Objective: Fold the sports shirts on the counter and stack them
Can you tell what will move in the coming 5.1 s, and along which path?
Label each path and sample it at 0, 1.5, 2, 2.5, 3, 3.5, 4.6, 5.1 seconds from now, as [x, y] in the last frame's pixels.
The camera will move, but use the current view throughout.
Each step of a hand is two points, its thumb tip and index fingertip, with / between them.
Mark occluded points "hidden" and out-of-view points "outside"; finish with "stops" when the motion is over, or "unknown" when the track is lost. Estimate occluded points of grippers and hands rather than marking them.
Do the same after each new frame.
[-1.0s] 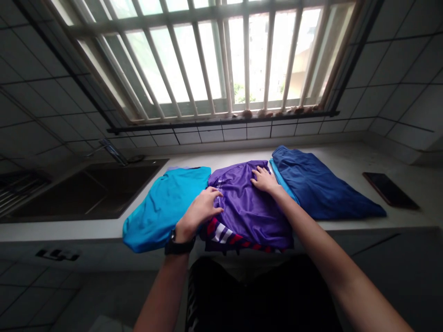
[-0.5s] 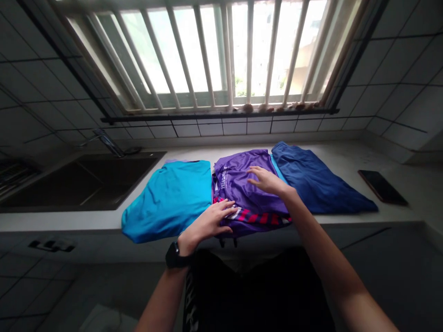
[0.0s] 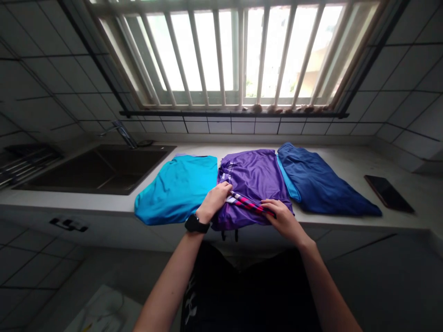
purple sports shirt: [253, 189] [251, 182] [250, 178] [250, 176] [250, 202] [230, 197] [188, 183] [189, 182]
left hand: [231, 193]/[234, 196] [218, 161]/[224, 150] [235, 180]/[231, 176] [238, 188]/[247, 190] [225, 194]/[222, 193] [208, 181]/[214, 168] [189, 181]/[188, 173] [187, 181]/[187, 173]
right hand: [263, 212]/[256, 208] [285, 170]/[286, 154] [260, 183]/[262, 175] [257, 185]/[265, 181] [266, 183]/[271, 184] [239, 172]/[238, 168] [214, 192]/[208, 192] [192, 213]/[195, 193]

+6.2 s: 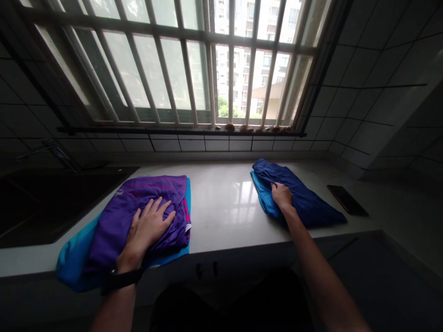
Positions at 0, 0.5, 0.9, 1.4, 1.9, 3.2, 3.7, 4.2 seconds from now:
navy polo shirt with striped collar: [298, 196] [268, 159] [225, 214] [219, 217] hidden [195, 187] [232, 201] [232, 204]
right hand: [272, 182]/[271, 182] [281, 108]/[271, 112] [230, 166]/[233, 170] [229, 225]/[217, 213] unknown

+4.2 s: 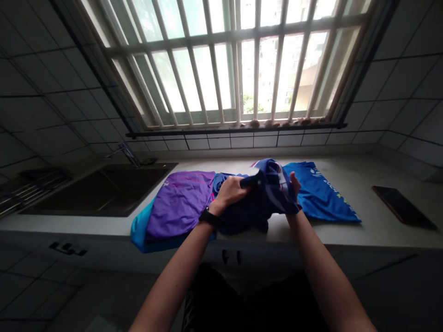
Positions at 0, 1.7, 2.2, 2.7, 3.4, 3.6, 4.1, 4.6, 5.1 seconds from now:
navy polo shirt with striped collar: [253, 199] [247, 180] [245, 204] [246, 197] [247, 199] [245, 195] [246, 189] [243, 180] [256, 206]
left hand: [251, 186]/[244, 192] [217, 145]/[210, 156] [246, 192]/[242, 192] [236, 176]/[229, 165] [235, 194]/[235, 188] [223, 183]/[225, 183] [234, 190]/[231, 191] [223, 182]/[227, 181] [224, 180]/[228, 177]

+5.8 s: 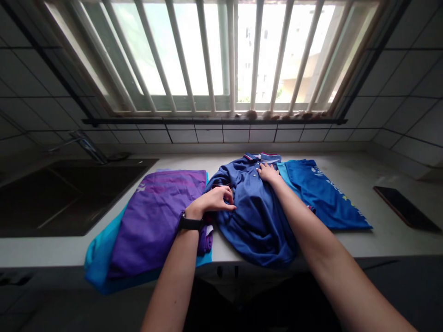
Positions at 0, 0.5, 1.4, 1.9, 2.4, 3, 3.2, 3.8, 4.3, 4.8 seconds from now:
navy polo shirt with striped collar: [253, 210] [253, 208] [265, 226] [258, 227] [262, 232] [259, 227] [258, 228] [260, 230] [247, 223] [252, 222]
left hand: [237, 210]/[233, 207] [238, 212]/[234, 212] [224, 205]/[227, 206] [237, 192]/[227, 185] [251, 203]/[251, 184] [231, 188]/[226, 178] [228, 187]/[230, 183] [222, 204]/[212, 201] [198, 195]/[198, 187] [224, 232]/[221, 230]
right hand: [256, 169]/[257, 164] [288, 227]/[281, 207] [291, 187]/[285, 177] [262, 174]/[261, 173] [271, 169]/[261, 176] [268, 172]/[269, 165] [252, 190]/[246, 186] [249, 186]/[246, 178] [237, 194]/[237, 183] [251, 184]/[249, 175]

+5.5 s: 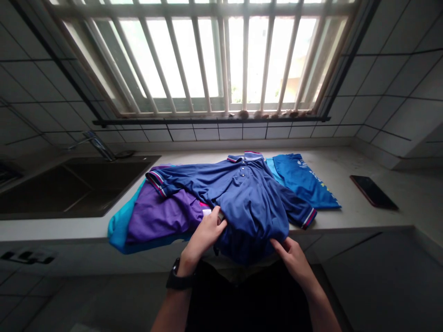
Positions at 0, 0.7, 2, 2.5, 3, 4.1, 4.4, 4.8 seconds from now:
navy polo shirt with striped collar: [248, 205] [242, 204] [241, 200] [245, 203] [249, 219] [240, 211] stops
left hand: [227, 220]/[224, 218] [208, 208]/[205, 194] [225, 224]/[233, 208] [204, 220]/[205, 218] [215, 287]/[222, 283] [222, 183]/[219, 178] stops
right hand: [271, 239]/[269, 243] [273, 224]/[298, 203] [270, 208]/[266, 204] [315, 198]/[311, 206] [296, 207]/[283, 210] unknown

